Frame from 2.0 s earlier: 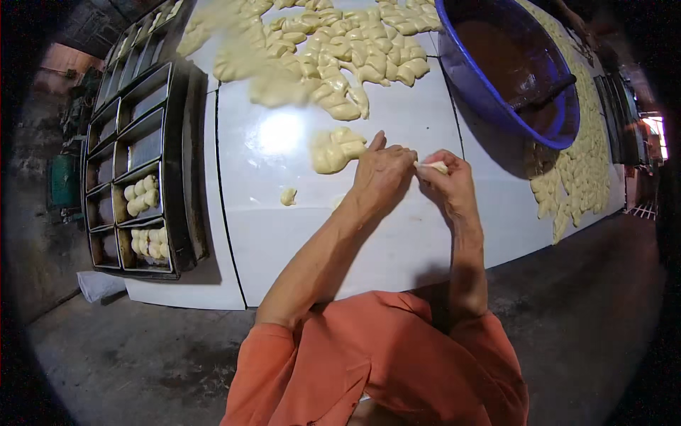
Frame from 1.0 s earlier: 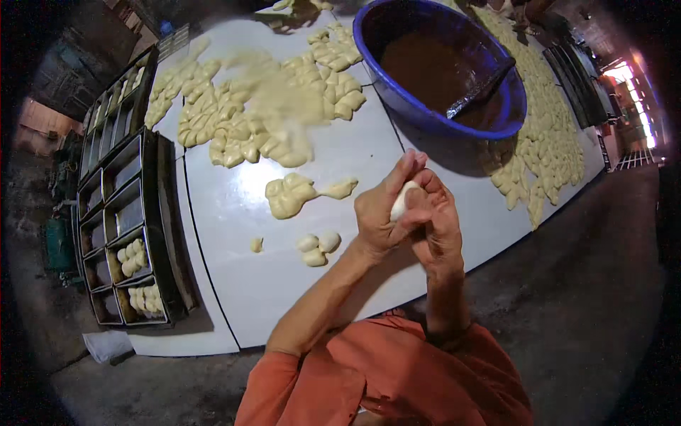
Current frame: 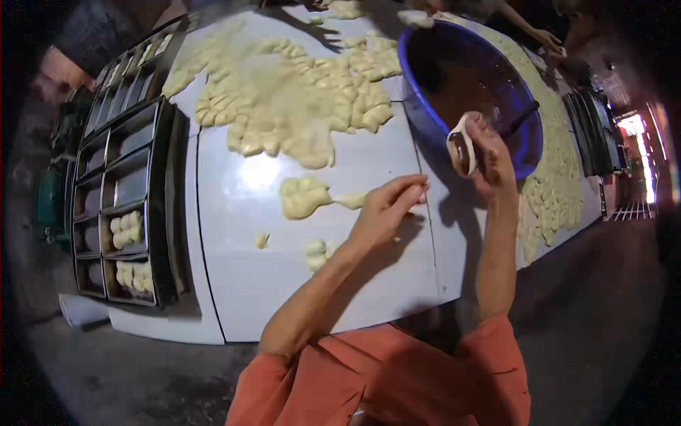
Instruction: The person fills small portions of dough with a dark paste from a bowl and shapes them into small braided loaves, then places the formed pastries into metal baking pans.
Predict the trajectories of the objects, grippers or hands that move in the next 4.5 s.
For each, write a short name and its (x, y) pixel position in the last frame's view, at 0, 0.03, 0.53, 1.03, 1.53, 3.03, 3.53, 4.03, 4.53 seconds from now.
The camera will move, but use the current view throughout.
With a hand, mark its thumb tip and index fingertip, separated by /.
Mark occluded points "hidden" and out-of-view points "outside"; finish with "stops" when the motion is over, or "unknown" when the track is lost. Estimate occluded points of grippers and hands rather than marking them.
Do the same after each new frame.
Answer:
filled dough piece: (462, 147) (453, 153) (353, 202) (335, 220) (333, 224) (337, 269) stops
filled dough piece: (353, 199) (353, 199) hidden hidden hidden hidden (406, 219) (403, 227) (454, 187)
left hand: (411, 190)/(416, 180) (411, 182)/(419, 175) (332, 194)/(339, 189) (332, 195)/(337, 188) (331, 217)/(338, 203) (329, 234)/(324, 204) (375, 234)/(365, 197) (393, 223)/(388, 198) (446, 230)/(427, 182)
right hand: (461, 117)/(456, 120) (457, 124)/(452, 125) (352, 218)/(362, 182) (343, 221)/(340, 203) (340, 204)/(342, 200) (354, 198)/(355, 183) (418, 217)/(410, 198) (396, 230)/(405, 222) (480, 166)/(472, 160)

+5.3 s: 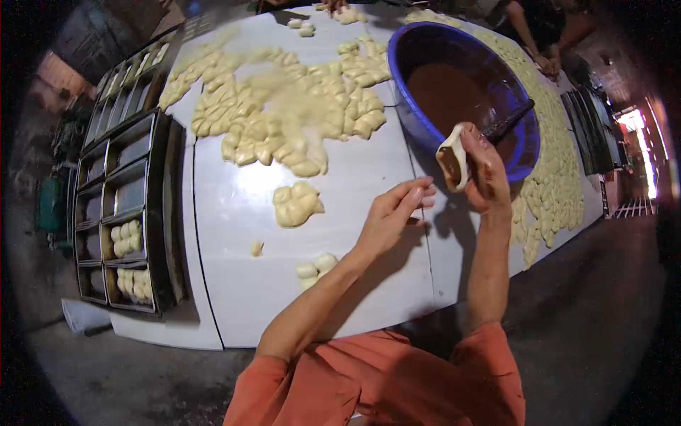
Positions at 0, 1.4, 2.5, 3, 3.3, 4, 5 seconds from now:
filled dough piece: (454, 158) (359, 226) (350, 268) (350, 268) (350, 268) (350, 268) hidden
filled dough piece: hidden hidden hidden (335, 189) (343, 198) (352, 192) (412, 204)
left hand: (416, 187)/(425, 181) (346, 230)/(352, 218) (293, 217)/(281, 195) (301, 210)/(294, 185) (303, 212)/(301, 185) (344, 212)/(336, 184) (404, 221)/(381, 167)
right hand: (467, 130)/(458, 130) (354, 235)/(363, 222) (339, 213)/(343, 205) (329, 186)/(332, 182) (333, 197)/(335, 195) (341, 201)/(344, 191) (403, 211)/(413, 190)

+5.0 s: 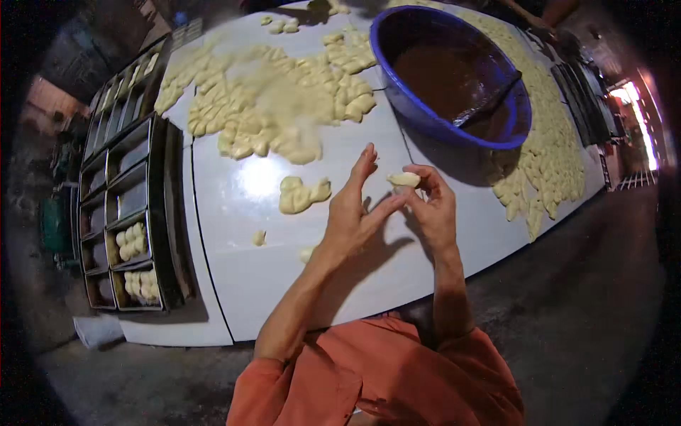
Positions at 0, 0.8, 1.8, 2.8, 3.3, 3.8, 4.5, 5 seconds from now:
filled dough piece: (404, 180) (446, 123) (364, 169) (347, 207) (348, 238) hidden hidden hidden
cluster of dough buns: (306, 255) (306, 255) (306, 255) (306, 255) (334, 251) (339, 255) (325, 258) (231, 263)
left hand: (398, 196)/(369, 146) (405, 181)/(399, 166) (360, 177)/(358, 168) (349, 203)/(353, 191) (340, 254)/(325, 217) (343, 260)/(333, 218) (323, 260)/(321, 244) (234, 272)/(225, 237)
right hand: (396, 188)/(404, 166) (442, 117)/(444, 116) (363, 185)/(366, 161) (348, 187)/(355, 187) (355, 237)/(353, 225) (350, 259)/(347, 234) (336, 261)/(329, 237) (256, 260)/(252, 236)

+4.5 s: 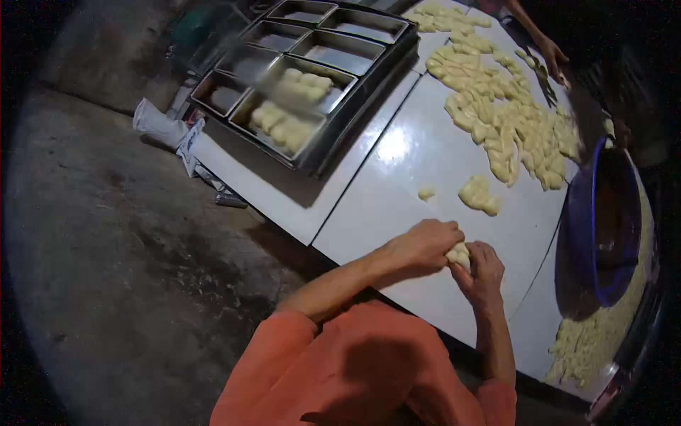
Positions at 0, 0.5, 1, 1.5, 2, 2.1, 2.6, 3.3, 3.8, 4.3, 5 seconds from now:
cluster of dough buns: (456, 255) (412, 190) (322, 51) (331, 52) stops
filled dough piece: hidden hidden hidden hidden (486, 207) (482, 207) (491, 213) (519, 243) (546, 264) (600, 252) (598, 247)
left hand: (448, 254)/(456, 242) (400, 199)/(421, 168) (319, 58)/(333, 43) (312, 62)/(331, 41) (392, 141)/(418, 110) (435, 182)/(457, 158) (473, 214)/(485, 198) (505, 256)/(515, 222) (545, 284)/(562, 232) (544, 274)/(546, 235) (540, 262)/(539, 255)
right hand: (451, 263)/(466, 242) (418, 208)/(431, 187) (327, 63)/(336, 45) (390, 55)/(399, 46) (483, 210)/(497, 200) (478, 213)/(493, 201) (484, 209)/(488, 205) (524, 246)/(529, 232) (547, 268)/(545, 258) (611, 250)/(610, 245) (603, 232)/(598, 234)

